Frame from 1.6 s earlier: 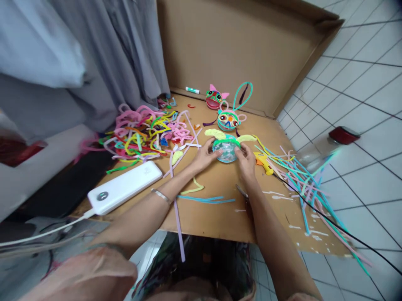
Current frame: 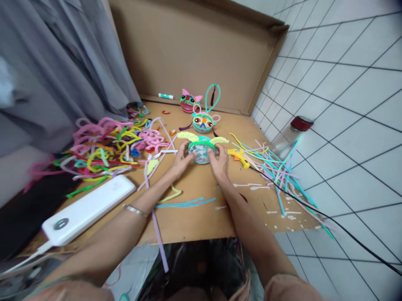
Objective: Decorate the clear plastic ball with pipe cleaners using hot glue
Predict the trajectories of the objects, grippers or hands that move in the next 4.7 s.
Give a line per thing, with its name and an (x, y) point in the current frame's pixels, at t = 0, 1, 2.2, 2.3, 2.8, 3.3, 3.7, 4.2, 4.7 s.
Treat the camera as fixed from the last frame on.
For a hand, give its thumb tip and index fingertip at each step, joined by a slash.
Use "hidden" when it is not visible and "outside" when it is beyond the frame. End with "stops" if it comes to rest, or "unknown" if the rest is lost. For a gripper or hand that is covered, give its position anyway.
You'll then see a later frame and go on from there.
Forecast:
left hand: (197, 153)/(191, 141) (201, 155)/(193, 141) (200, 155)/(191, 141) (201, 155)/(192, 140) (200, 154)/(191, 139) (199, 153)/(190, 138) (199, 153)/(189, 138) (198, 153)/(189, 137) (185, 153)/(184, 144)
right hand: (209, 149)/(212, 145) (209, 150)/(213, 146) (209, 149)/(213, 145) (209, 149)/(213, 145) (210, 149)/(214, 145) (211, 149)/(215, 145) (211, 149)/(215, 145) (212, 149)/(216, 145) (220, 150)/(218, 149)

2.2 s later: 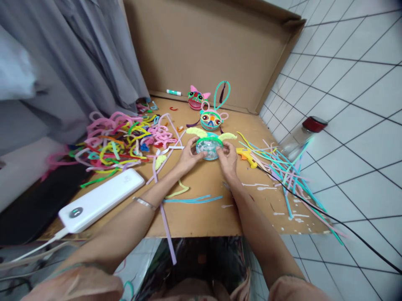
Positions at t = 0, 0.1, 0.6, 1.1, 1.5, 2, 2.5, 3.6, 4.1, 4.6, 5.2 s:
left hand: (209, 152)/(200, 138) (209, 153)/(201, 138) (209, 152)/(199, 136) (208, 151)/(199, 136) (207, 151)/(198, 135) (207, 151)/(197, 134) (193, 151)/(192, 141) (196, 152)/(200, 151) (197, 152)/(201, 151) (199, 154)/(205, 153) (198, 153)/(204, 153)
right hand: (218, 147)/(221, 143) (218, 147)/(221, 144) (219, 147)/(223, 143) (219, 147)/(223, 143) (220, 147)/(223, 143) (220, 147)/(224, 143) (229, 148)/(227, 147) unknown

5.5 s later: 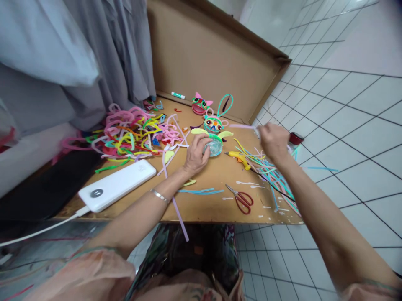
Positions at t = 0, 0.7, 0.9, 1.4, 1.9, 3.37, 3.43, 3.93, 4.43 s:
clear plastic ball with green trim and yellow ears: (214, 145) (214, 145) (214, 145) (214, 145) (214, 145) (214, 145) (214, 145) (207, 140) (199, 139)
pale lilac pipe cleaner: (252, 128) (216, 142) (211, 136) (209, 138) (210, 137) (213, 142) (213, 142) (209, 140) hidden
left hand: (208, 147)/(212, 141) (209, 145)/(212, 142) (198, 136)/(200, 136) (198, 136)/(199, 128) (194, 135)/(193, 136) (203, 143)/(207, 143) (203, 144)/(207, 143) (202, 141)/(202, 147) unknown
right hand: (262, 131)/(258, 133) (215, 143)/(214, 145) (225, 142)/(221, 143) (208, 140)/(208, 144) (213, 140)/(213, 142) (219, 143)/(222, 145) (218, 143)/(222, 145) (214, 142)/(217, 143) (197, 131)/(194, 127)

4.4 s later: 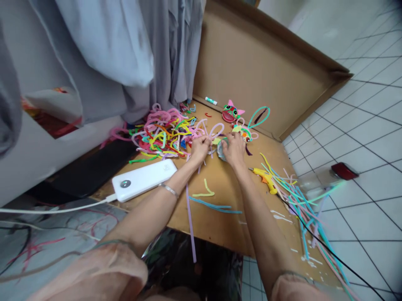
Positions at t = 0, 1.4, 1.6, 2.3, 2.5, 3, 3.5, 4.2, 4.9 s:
clear plastic ball with green trim and yellow ears: (224, 149) hidden (238, 162) stops

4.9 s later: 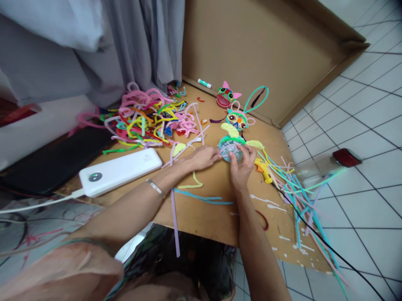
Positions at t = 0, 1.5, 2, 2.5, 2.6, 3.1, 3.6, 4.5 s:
pale lilac pipe cleaner: (229, 150) (233, 154) (232, 158) (224, 136) (224, 138) (227, 147) stops
left hand: (222, 157)/(215, 162) (224, 158)/(224, 163) (230, 167)/(224, 162) (219, 141)/(216, 148) (219, 142)/(215, 150) (220, 150)/(217, 154) stops
right hand: (232, 152)/(235, 145) (244, 150)/(240, 156) unknown

